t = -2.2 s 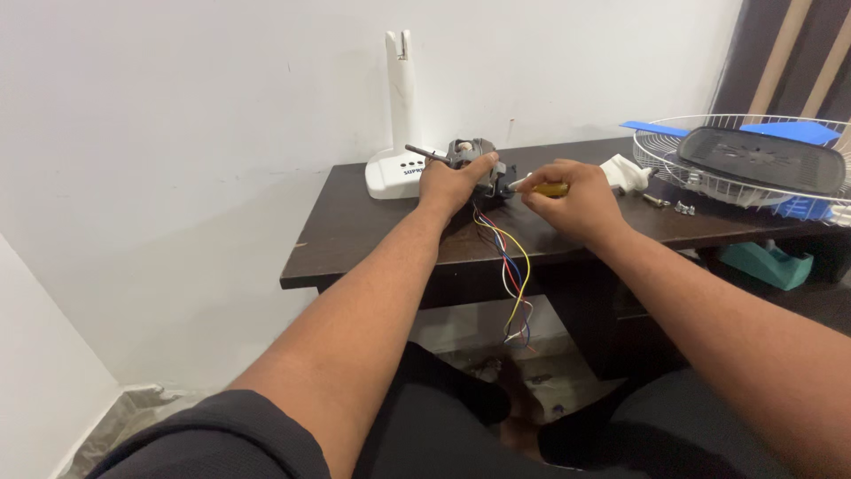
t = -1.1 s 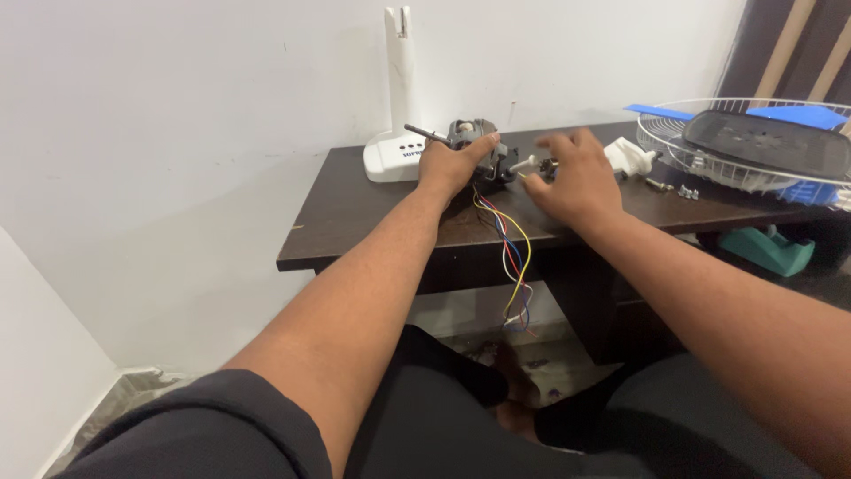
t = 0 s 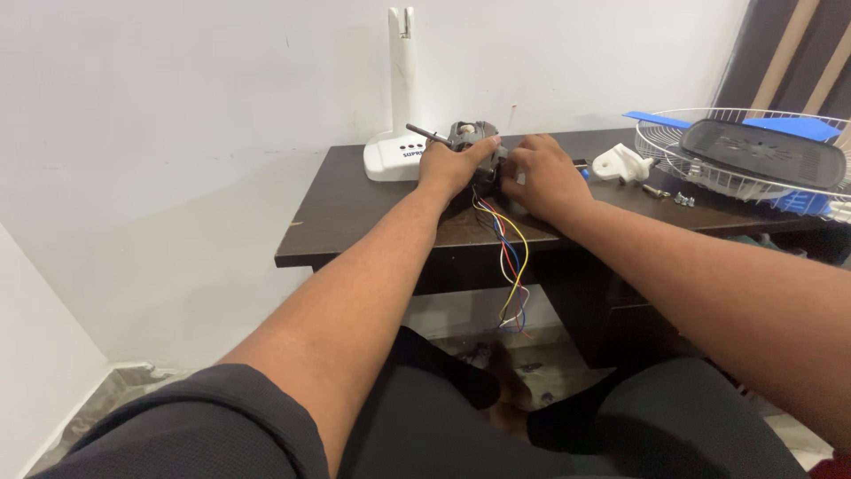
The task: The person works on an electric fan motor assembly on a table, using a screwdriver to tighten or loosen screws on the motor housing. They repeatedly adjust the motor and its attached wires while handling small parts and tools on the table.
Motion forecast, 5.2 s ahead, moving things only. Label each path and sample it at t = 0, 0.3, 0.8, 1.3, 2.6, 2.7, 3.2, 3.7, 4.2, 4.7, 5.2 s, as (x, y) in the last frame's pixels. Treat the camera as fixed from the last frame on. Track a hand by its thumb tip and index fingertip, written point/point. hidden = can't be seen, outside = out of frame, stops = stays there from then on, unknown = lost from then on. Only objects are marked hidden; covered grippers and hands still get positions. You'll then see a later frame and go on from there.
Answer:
small metal screw: hidden hidden hidden (544, 136) (700, 206) (701, 206) (702, 204) (693, 203) (693, 202) hidden hidden
right hand: (507, 183)/(512, 176) (507, 183)/(517, 177) (534, 149)/(545, 149) (546, 138)/(548, 134) (708, 207)/(715, 206) (710, 210)/(718, 208) (714, 212)/(715, 214) (702, 217)/(699, 213) (693, 211)/(698, 219) (507, 175)/(528, 152) (512, 167)/(528, 167)

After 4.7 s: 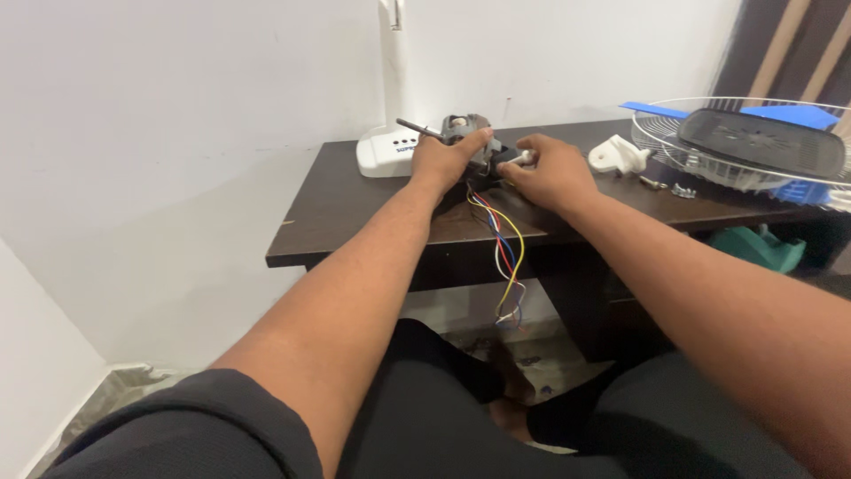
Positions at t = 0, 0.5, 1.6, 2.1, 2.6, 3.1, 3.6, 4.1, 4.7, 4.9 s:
black gearbox cover with white pin: (511, 160) (513, 159) (508, 154) (508, 156) (510, 157) (514, 165) (512, 163) (521, 150) (535, 132) (549, 125)
left hand: (488, 134)/(460, 149) (488, 135)/(458, 152) (480, 128)/(463, 153) (479, 125)/(462, 152) (480, 124)/(460, 154) (489, 132)/(472, 157) (484, 130)/(462, 156) (476, 128)/(439, 133) (477, 134)/(456, 156) (478, 134)/(452, 156)
right hand: (502, 169)/(522, 145) (507, 160)/(523, 160) (505, 156)/(526, 135) (496, 167)/(513, 136) (504, 163)/(508, 143) (492, 191)/(510, 146) (496, 184)/(509, 146) (514, 153)/(528, 148) (543, 122)/(552, 140) (571, 113)/(564, 133)

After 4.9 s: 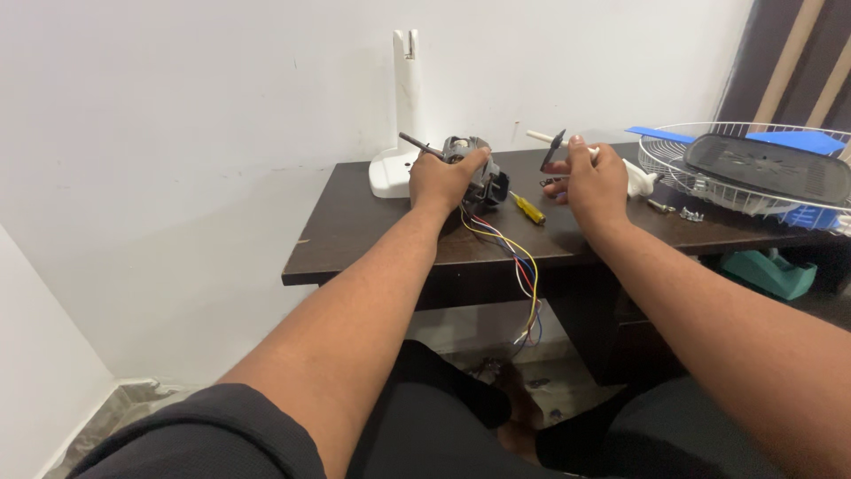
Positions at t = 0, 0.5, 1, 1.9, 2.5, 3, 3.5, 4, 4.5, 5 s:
black gearbox cover with white pin: (555, 148) (546, 178) (559, 153) (558, 164) (549, 161) (550, 169) (579, 141) (596, 143) (620, 146) (638, 149)
right hand: (576, 137)/(569, 156) (554, 152)/(562, 169) (563, 153)/(575, 159) (555, 166)/(567, 171) (561, 157)/(560, 170) (561, 170)/(553, 169) (564, 165)/(561, 148) (572, 160)/(573, 146) (595, 154)/(590, 149) (674, 127)/(642, 135)

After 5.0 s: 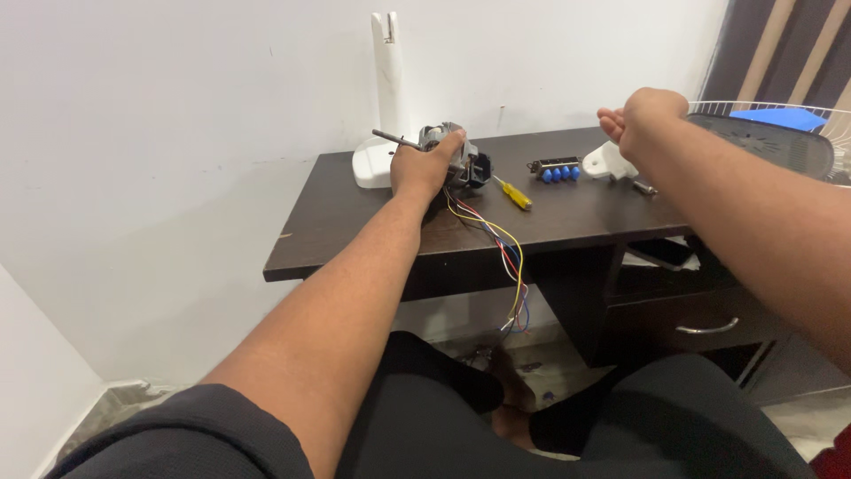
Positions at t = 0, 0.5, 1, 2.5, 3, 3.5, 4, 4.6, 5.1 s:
grey fan motor with coloured wires: (447, 153) (447, 153) (450, 155) (491, 156) (491, 159) (485, 158) stops
black gearbox cover with white pin: (615, 132) (628, 138) (645, 146) stops
left hand: (462, 137)/(439, 156) (461, 137)/(439, 159) (463, 138)/(437, 166) (464, 136)/(469, 165) (461, 126)/(464, 158) (496, 140)/(450, 130) (502, 165)/(479, 153) (484, 168)/(476, 160) (505, 173)/(472, 146)
right hand: (660, 108)/(629, 117) (681, 114)/(646, 130) (526, 145)/(536, 139) (484, 183)/(518, 141) (489, 188)/(531, 136) (493, 190)/(517, 118) (496, 193)/(513, 117) (501, 187)/(493, 130) (511, 175)/(492, 131)

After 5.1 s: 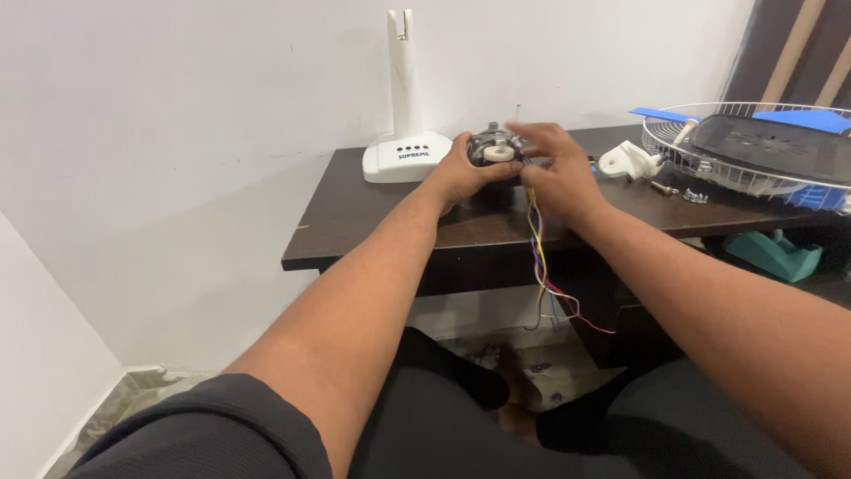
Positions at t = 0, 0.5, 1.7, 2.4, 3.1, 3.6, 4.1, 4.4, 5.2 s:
grey fan motor with coloured wires: (495, 150) (497, 154) (496, 154) (497, 152) (506, 149) (510, 156) stops
yellow-handled screwdriver: hidden (535, 192) (536, 146) (537, 149) (546, 142) (540, 152) (541, 158) stops
left hand: (521, 170)/(487, 142) (518, 173)/(467, 127) (487, 153)/(473, 138) (485, 157)/(472, 141) (490, 174)/(487, 148) (493, 179)/(494, 144) (495, 178)/(501, 145) stops
right hand: (527, 171)/(510, 127) (534, 170)/(551, 180) (540, 154)/(545, 150) (537, 152)/(538, 151) (548, 141)/(547, 143) (525, 146)/(533, 141) (531, 151)/(538, 157) stops

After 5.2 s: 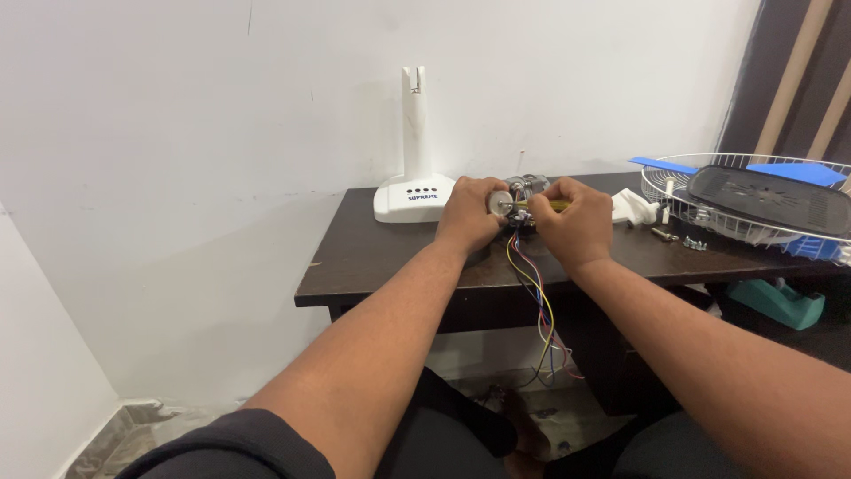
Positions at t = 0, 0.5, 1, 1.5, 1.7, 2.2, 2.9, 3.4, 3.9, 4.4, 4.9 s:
grey fan motor with coloured wires: (520, 200) (517, 199) (513, 194) (512, 193) (512, 194) (508, 191) stops
yellow-handled screwdriver: (545, 205) (543, 211) (544, 214) (541, 215) (543, 217) (537, 216) (518, 212) (515, 216) (512, 207) (513, 207) (535, 199)
left hand: (503, 222)/(505, 191) (505, 226)/(503, 194) (503, 214)/(502, 196) (499, 221)/(503, 192) (497, 221)/(501, 193) (498, 217)/(502, 192) (493, 214)/(496, 192) (489, 215)/(495, 196) (488, 206)/(493, 191) (487, 205)/(494, 194) (497, 206)/(490, 198)
right hand: (539, 197)/(543, 201) (522, 200)/(537, 203) (524, 208)/(534, 207) (521, 209)/(536, 214) (521, 212)/(535, 213) (519, 211)/(530, 210) (518, 217)/(525, 218) (518, 222)/(521, 216) (524, 204)/(520, 225) (520, 216)/(530, 218) (523, 200)/(535, 200)

